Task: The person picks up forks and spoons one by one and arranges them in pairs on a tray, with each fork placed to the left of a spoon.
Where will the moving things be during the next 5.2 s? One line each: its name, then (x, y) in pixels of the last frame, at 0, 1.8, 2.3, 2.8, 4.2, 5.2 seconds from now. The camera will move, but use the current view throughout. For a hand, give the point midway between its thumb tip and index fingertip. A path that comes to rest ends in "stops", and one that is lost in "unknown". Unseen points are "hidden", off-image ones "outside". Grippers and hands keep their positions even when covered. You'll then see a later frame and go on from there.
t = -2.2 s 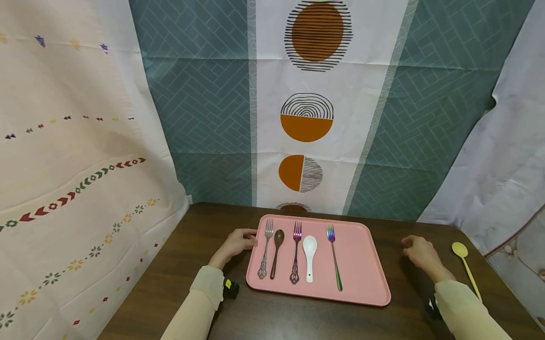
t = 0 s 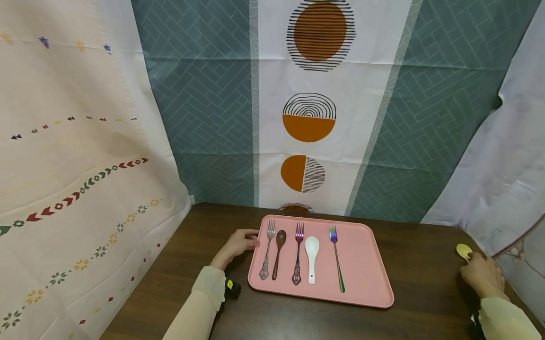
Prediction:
yellow spoon: (472, 268) hidden hidden hidden (380, 242) (359, 252)

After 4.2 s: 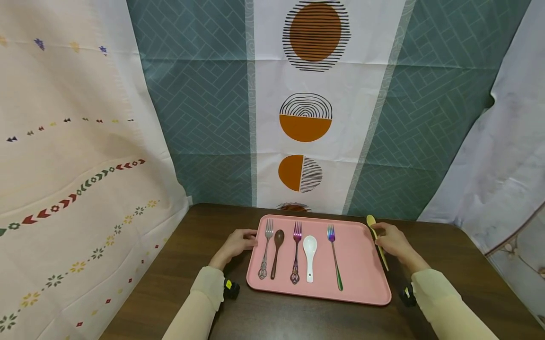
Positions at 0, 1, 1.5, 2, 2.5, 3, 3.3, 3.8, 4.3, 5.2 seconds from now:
yellow spoon: (377, 240) (356, 251) (352, 255) (351, 258) stops
left hand: (255, 238) (255, 238) (255, 238) (255, 238) (255, 238) (255, 239) (255, 238) (255, 235) (269, 219) (300, 197)
right hand: (374, 235) (352, 245) (347, 252) (346, 255) (346, 256) (345, 255) (345, 253) (347, 245) (339, 229) (322, 203)

